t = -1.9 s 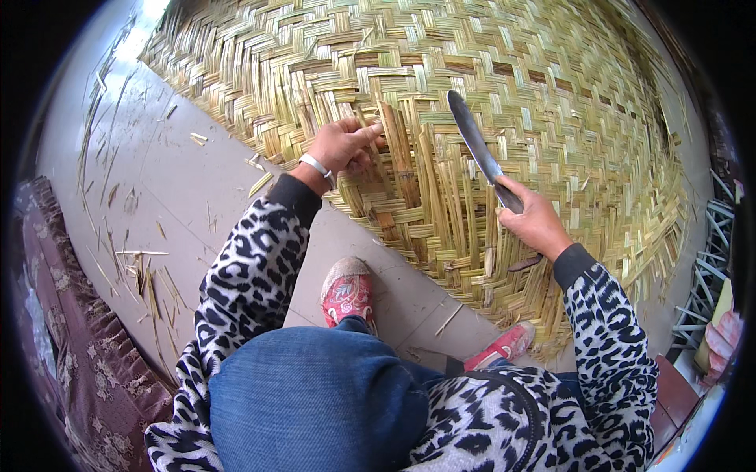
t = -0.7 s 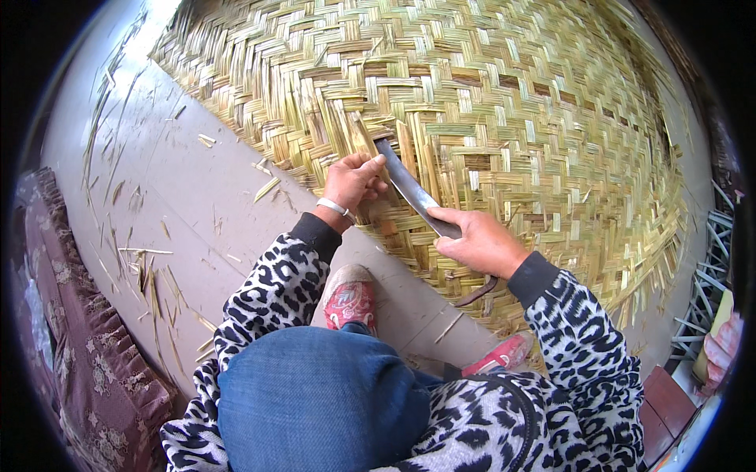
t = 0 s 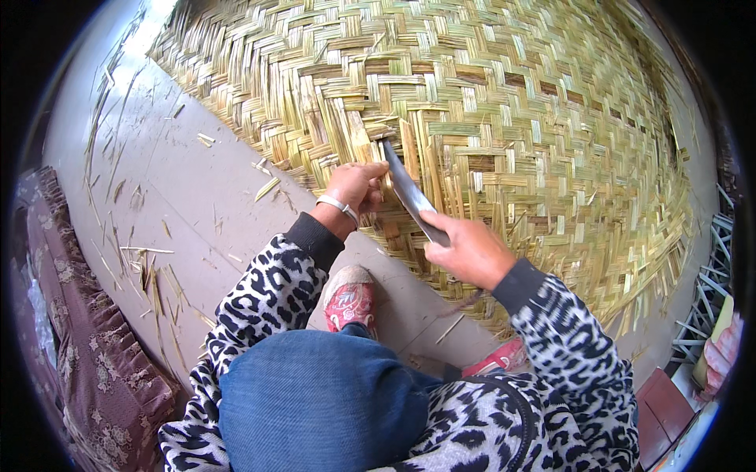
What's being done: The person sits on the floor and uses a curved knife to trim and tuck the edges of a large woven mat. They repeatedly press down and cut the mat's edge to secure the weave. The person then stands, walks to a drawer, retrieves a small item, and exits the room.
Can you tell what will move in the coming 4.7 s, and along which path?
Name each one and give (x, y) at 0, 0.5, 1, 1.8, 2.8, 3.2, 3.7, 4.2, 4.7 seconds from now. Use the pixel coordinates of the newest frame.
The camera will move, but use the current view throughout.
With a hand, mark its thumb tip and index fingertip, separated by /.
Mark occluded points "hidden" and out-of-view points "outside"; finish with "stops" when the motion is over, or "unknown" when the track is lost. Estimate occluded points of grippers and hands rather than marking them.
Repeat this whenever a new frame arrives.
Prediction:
curved metal knife: (416, 203) (421, 208) (414, 200) (487, 243) (432, 214) (371, 202) stops
flat reed strip: (363, 147) (363, 148) (373, 163) (385, 179) hidden hidden hidden hidden hidden
flat reed strip: (408, 177) (408, 177) (408, 177) (408, 177) (389, 163) stops
left hand: (384, 163)/(382, 173) (383, 163)/(385, 174) (389, 148)/(379, 163) (398, 149)/(386, 143) (382, 147)/(379, 163) (424, 208)/(397, 195) (378, 246)/(352, 244) (348, 248)/(312, 251) (343, 240)/(312, 251)
right hand: (432, 247)/(428, 216) (426, 243)/(426, 211) (415, 226)/(412, 190) (508, 281)/(499, 237) (436, 246)/(434, 211) (437, 231)/(441, 195) (386, 277)/(378, 236) (354, 276)/(338, 246) (360, 269)/(346, 228)

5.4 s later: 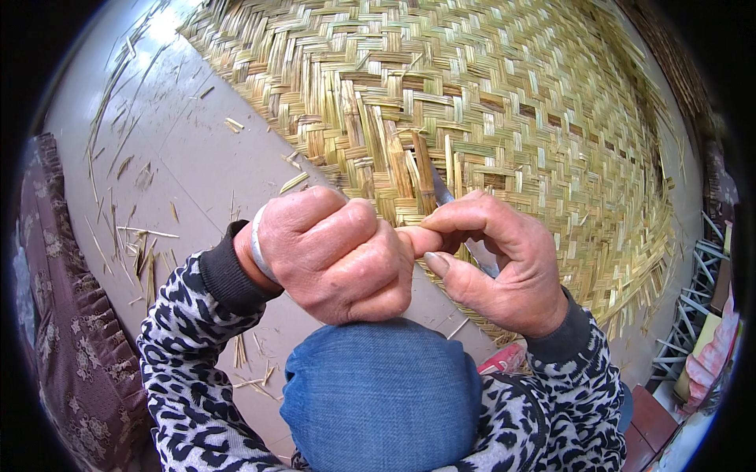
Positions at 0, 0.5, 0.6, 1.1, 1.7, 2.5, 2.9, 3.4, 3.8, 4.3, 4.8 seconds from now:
left hand: (415, 226)/(385, 247) (406, 226)/(375, 238) (402, 224)/(366, 226) unknown
right hand: (436, 260)/(429, 231) (447, 259)/(441, 239) (466, 265)/(462, 250) (567, 369)/(570, 356) (563, 392)/(551, 376) outside/(507, 468) outside unknown

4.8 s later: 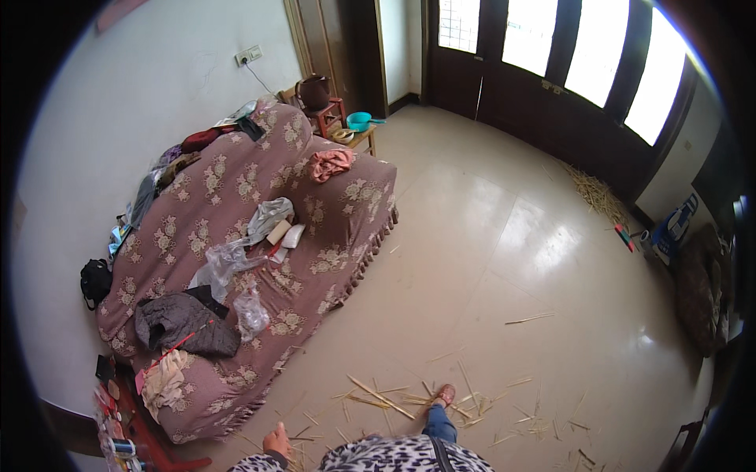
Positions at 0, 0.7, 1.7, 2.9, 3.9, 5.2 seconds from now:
brown wooden door: (337, 50) (337, 50) (337, 50) (337, 50) (314, 46) (290, 62)
left hand: (278, 425)/(285, 442) (381, 342)/(389, 361) (442, 192)/(452, 203) (369, 89)/(380, 91) (336, 82)/(343, 83) (296, 105)/(302, 105)
right hand: (476, 470)/(476, 470) (562, 303)/(561, 302) (548, 166)/(547, 168) (338, 55)/(333, 53) (299, 67)/(299, 67) (292, 62)/(293, 61)

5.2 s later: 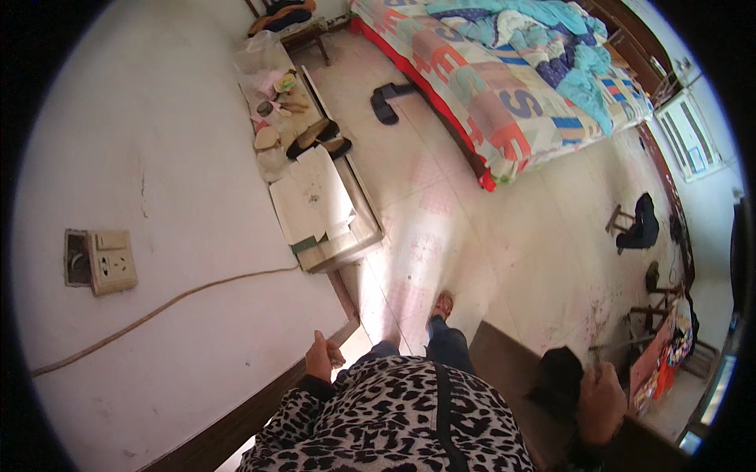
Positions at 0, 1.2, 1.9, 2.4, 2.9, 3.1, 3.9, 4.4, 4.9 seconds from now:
brown wooden door: (543, 395) hidden hidden (406, 305) stops
white-fronted drawer: hidden (326, 128) (326, 128) (326, 128) (327, 117) (335, 101) (345, 82) stops
black thread spool: hidden hidden hidden hidden hidden hidden (341, 108) (340, 96) (333, 92)
left hand: (316, 332)/(335, 347) (313, 200)/(332, 212) (379, 144)/(387, 156) (400, 138)/(396, 149) (421, 134)/(418, 147) (421, 136)/(418, 149) (420, 141)/(421, 152) (375, 114)/(373, 118) (341, 88)/(336, 90)
right hand: (587, 374)/(598, 375) (473, 152)/(480, 156) (419, 96)/(424, 98) (356, 106)/(356, 106) (329, 111)/(323, 113) (338, 105)/(334, 107) (346, 107)/(339, 109) (336, 92)/(335, 99) (330, 87)/(330, 95)

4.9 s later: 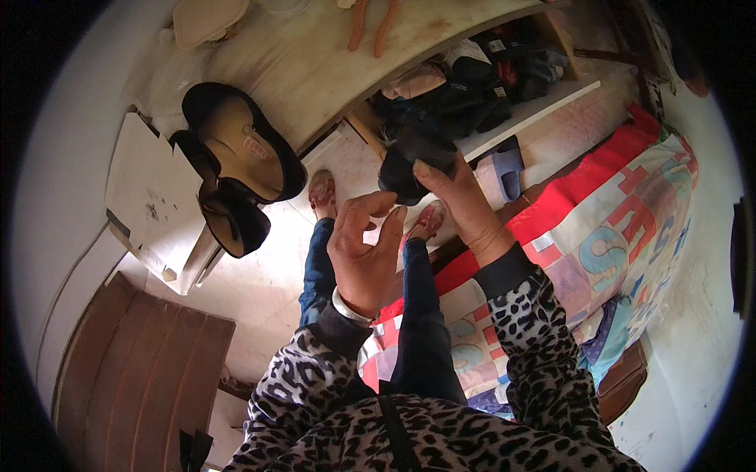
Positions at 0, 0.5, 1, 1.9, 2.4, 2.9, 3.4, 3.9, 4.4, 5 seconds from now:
brown wooden door: (142, 372) (142, 372) (142, 372) (142, 372) (142, 372) (142, 372) (142, 372) (153, 428) (132, 434) (127, 426)
black thread spool: (416, 159) (399, 165) (388, 166) (342, 209) hidden hidden hidden hidden hidden hidden
needle with black thread: hidden (383, 198) (367, 201) (323, 342) outside outside (122, 442) (96, 380) (70, 342) hidden
left hand: (400, 216)/(391, 201) (387, 213)/(378, 203) (369, 212)/(366, 207) (273, 365)/(285, 367) outside outside (210, 460)/(203, 457) (197, 435)/(192, 425) (114, 379)/(113, 368) (105, 348)/(106, 336)
right hand: (416, 166)/(419, 138) (389, 191)/(403, 147) (374, 196)/(399, 150) (355, 323)/(340, 300) outside outside (118, 442)/(119, 439) (93, 379)/(94, 376) (66, 340)/(67, 338) unknown

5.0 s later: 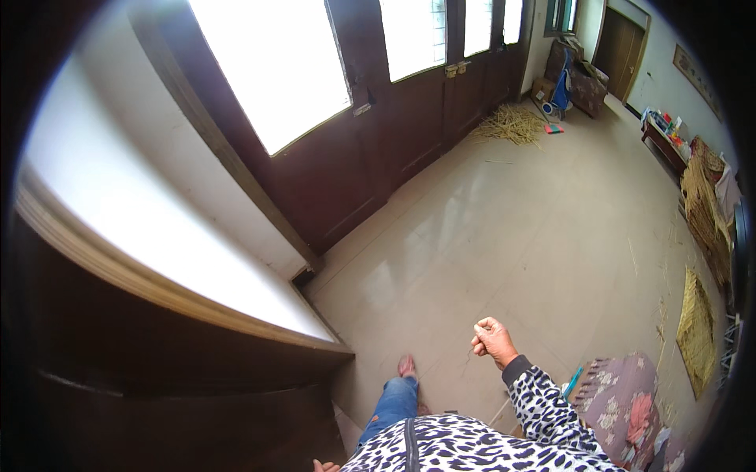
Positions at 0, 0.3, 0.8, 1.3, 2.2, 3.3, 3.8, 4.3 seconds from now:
brown wooden door: (154, 395) (213, 410) hidden hidden hidden hidden hidden hidden
needle with black thread: (474, 347) (504, 300) (529, 258) (544, 228) (457, 120) (336, 156) (295, 130) (233, 49)
red door with frosted glass pane: (295, 100) (295, 100) (295, 100) (256, 108) (296, 133) (272, 241) (272, 241) hidden
left hand: (312, 444)/(328, 448) (319, 383)/(334, 395) (341, 101)/(351, 111) (334, 70)/(334, 84) (378, 155)/(367, 159) (337, 272)/(342, 274) (330, 228)/(341, 229) (214, 150)/(220, 154)
right hand: (477, 326)/(477, 327) (509, 290)/(508, 290) (548, 261)/(543, 273) (545, 213)/(544, 219) (452, 115)/(454, 117) (326, 154)/(327, 155) (289, 127)/(289, 128) (237, 43)/(234, 43)

